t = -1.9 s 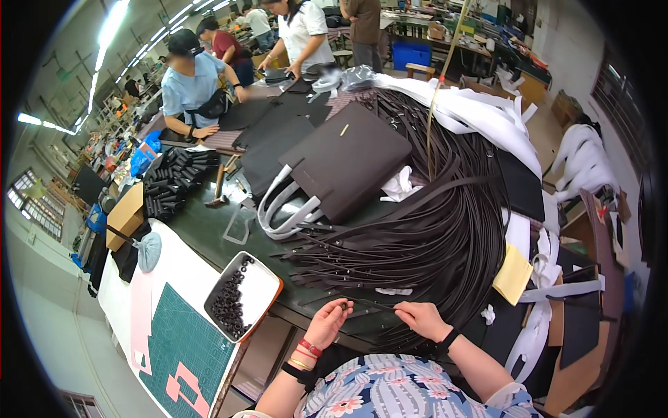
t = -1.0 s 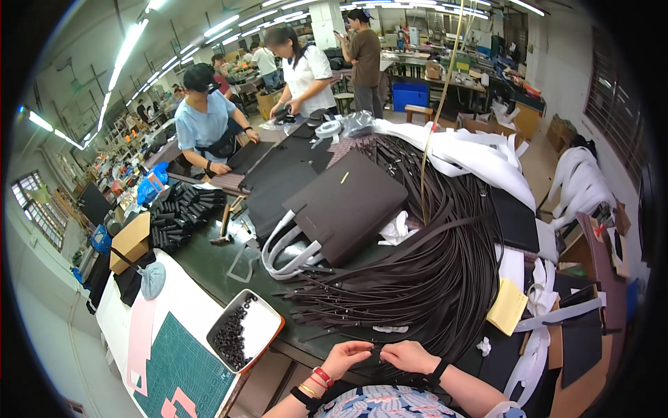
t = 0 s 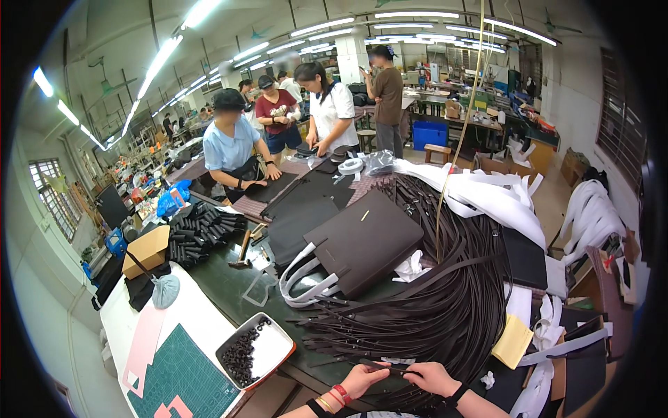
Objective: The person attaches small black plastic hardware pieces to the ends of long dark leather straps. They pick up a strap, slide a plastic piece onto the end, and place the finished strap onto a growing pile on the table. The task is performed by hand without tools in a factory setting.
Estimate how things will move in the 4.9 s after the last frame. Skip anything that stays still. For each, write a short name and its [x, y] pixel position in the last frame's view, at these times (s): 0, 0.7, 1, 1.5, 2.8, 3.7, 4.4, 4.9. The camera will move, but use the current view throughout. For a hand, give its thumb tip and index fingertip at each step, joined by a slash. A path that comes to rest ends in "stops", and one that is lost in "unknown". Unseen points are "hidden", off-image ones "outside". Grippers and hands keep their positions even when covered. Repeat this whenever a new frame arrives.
long dark leather strap: [407, 372] [403, 366] [401, 364] [406, 357] hidden hidden hidden hidden
long dark leather strap: hidden hidden hidden hidden [412, 388] [411, 390] [410, 380] [417, 366]
small black plastic loop: [391, 370] [395, 363] [397, 360] [400, 355] hidden hidden hidden hidden
left hand: [387, 374]/[391, 366] [396, 360]/[400, 366] [393, 355]/[394, 364] [395, 348]/[397, 355] [377, 390]/[386, 384] [258, 338]/[259, 332] [275, 332]/[274, 329] [377, 358]/[386, 359]
right hand: [403, 379]/[405, 373] [396, 370]/[401, 362] [396, 367]/[400, 361] [399, 362]/[404, 352] [411, 390]/[413, 387] [409, 390]/[414, 388] [408, 382]/[409, 380] [416, 369]/[418, 370]

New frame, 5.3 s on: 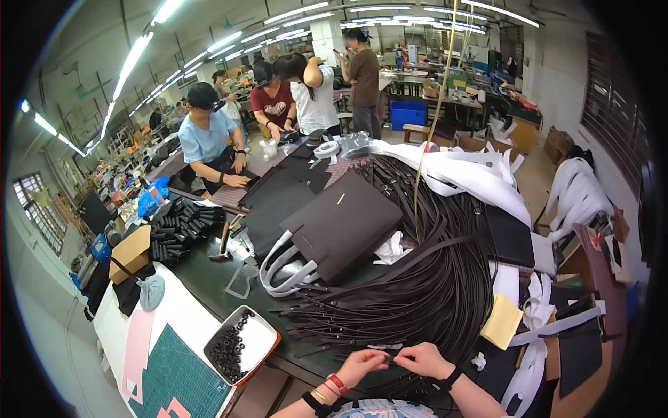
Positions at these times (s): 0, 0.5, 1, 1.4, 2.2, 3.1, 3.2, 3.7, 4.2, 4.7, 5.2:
long dark leather strap: [398, 358] [404, 361] [408, 360] [408, 355] [413, 358] [410, 342] [409, 347] hidden hidden hidden hidden
left hand: [382, 358]/[389, 356] [389, 365]/[389, 361] [406, 358]/[402, 355] [406, 355]/[406, 349] [408, 360]/[410, 362] [391, 352]/[388, 350] [391, 356]/[387, 354] [385, 359]/[384, 358] [378, 355]/[379, 352] [379, 358]/[381, 354] [382, 360]/[383, 356]
right hand: [396, 362]/[398, 361] [403, 367]/[403, 360] [402, 371]/[402, 360] [403, 363]/[401, 358] [413, 360]/[412, 357] [413, 353]/[413, 348] [412, 362]/[410, 357] [404, 376]/[405, 376] [408, 381]/[405, 373] [409, 379]/[408, 375] [407, 371]/[409, 369]

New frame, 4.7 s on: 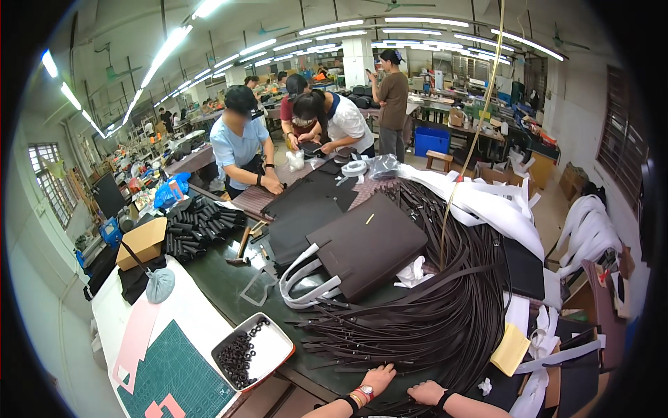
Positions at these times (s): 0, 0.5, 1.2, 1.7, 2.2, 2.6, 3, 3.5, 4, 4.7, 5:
small bundle of dark leather straps: hidden hidden [461, 370] [461, 370] [461, 370] [461, 370] [461, 370] [446, 382] [438, 357] [457, 346] [460, 342]
left hand: [388, 378]/[390, 374] [391, 380]/[392, 376] [386, 376]/[388, 374] [359, 386]/[363, 380] [373, 368]/[369, 373] [372, 339]/[373, 337] [361, 330]/[364, 334] [400, 403]/[390, 384] [388, 398]/[390, 372] outside/[391, 384] [379, 410]/[391, 386]
right hand: [415, 400]/[414, 396] [414, 392]/[416, 390] [400, 406]/[399, 404] [402, 392]/[401, 385] [433, 353]/[434, 364] [430, 333]/[427, 349] [413, 345]/[416, 357] [448, 407]/[437, 413] [403, 381]/[387, 375] [398, 379]/[397, 377] [380, 379]/[387, 379]

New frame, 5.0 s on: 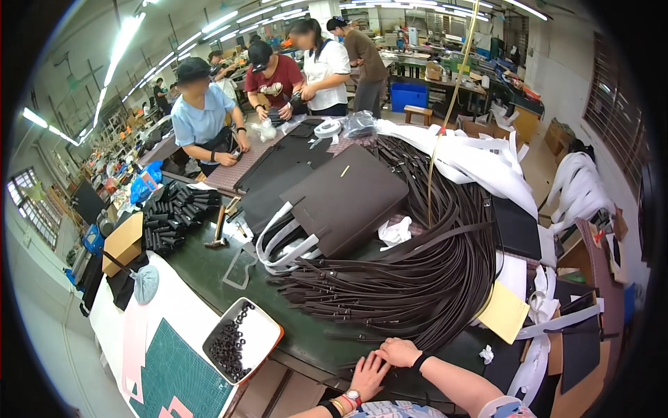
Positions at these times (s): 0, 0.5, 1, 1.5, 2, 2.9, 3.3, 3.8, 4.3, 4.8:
small bundle of dark leather straps: [457, 311] [459, 319] [453, 317] [456, 320] [464, 327] stops
long dark leather strap: hidden hidden hidden hidden hidden hidden [401, 345] [396, 359] stops
small black plastic loop: hidden hidden hidden hidden hidden hidden hidden hidden [334, 343] [363, 351]
left hand: [380, 386]/[389, 360] [366, 364]/[389, 358] [340, 388]/[337, 372] [383, 361]/[385, 354] [374, 366]/[376, 361] [371, 367]/[374, 361] [257, 337]/[257, 330] [249, 345]/[245, 341] [327, 347]/[327, 340] [362, 358]/[357, 347]
right hand: [377, 354]/[384, 352] [384, 353]/[394, 353] [395, 352]/[396, 349] [405, 354]/[414, 352] [428, 360]/[425, 356] [405, 367]/[404, 361] [404, 356]/[402, 345] [395, 363]/[396, 359] [395, 351]/[397, 349] [397, 353]/[398, 354]

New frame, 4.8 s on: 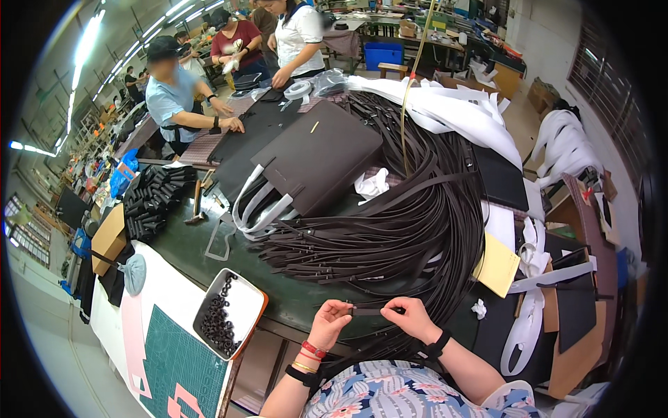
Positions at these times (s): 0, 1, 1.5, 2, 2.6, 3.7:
small black plastic loop: [350, 310] [366, 324] hidden hidden hidden hidden
left hand: [349, 317]/[342, 306] [363, 324]/[361, 321] [381, 325]/[382, 325] [384, 325]/[382, 310] [376, 316]/[379, 303] [366, 301]/[360, 299]
right hand: [385, 311]/[386, 311] [383, 327]/[382, 319] [387, 328]/[385, 320] [384, 330]/[380, 323] [383, 323]/[377, 308] [387, 312]/[388, 303]

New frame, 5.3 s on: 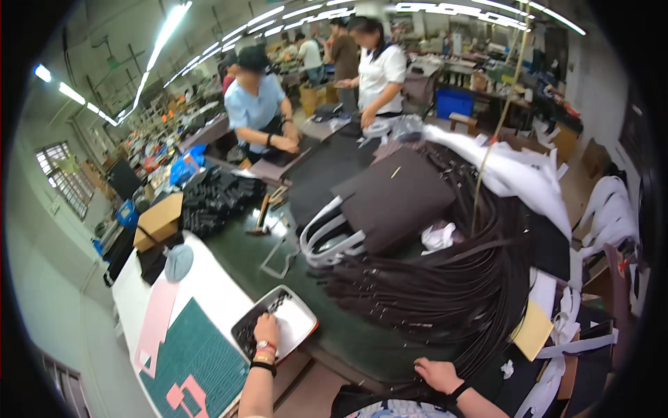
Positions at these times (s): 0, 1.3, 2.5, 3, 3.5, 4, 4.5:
long dark leather strap: [417, 365] [418, 357] [417, 359] [414, 359] [433, 346] [433, 343] hidden
long dark leather strap: hidden hidden hidden hidden hidden [421, 376] [407, 370]
small black plastic loop: hidden [391, 344] [407, 357] hidden hidden hidden hidden
left hand: [277, 324]/[274, 318] [386, 346]/[390, 337] [411, 357]/[415, 355] [407, 349]/[408, 356] [385, 328]/[387, 334] [397, 376]/[398, 373] [388, 363]/[389, 359]
right hand: [417, 370]/[418, 364] [418, 361]/[418, 371] [416, 367]/[417, 354] [411, 363]/[418, 358] [438, 352]/[437, 344] [424, 378]/[423, 376] [411, 377]/[410, 370]

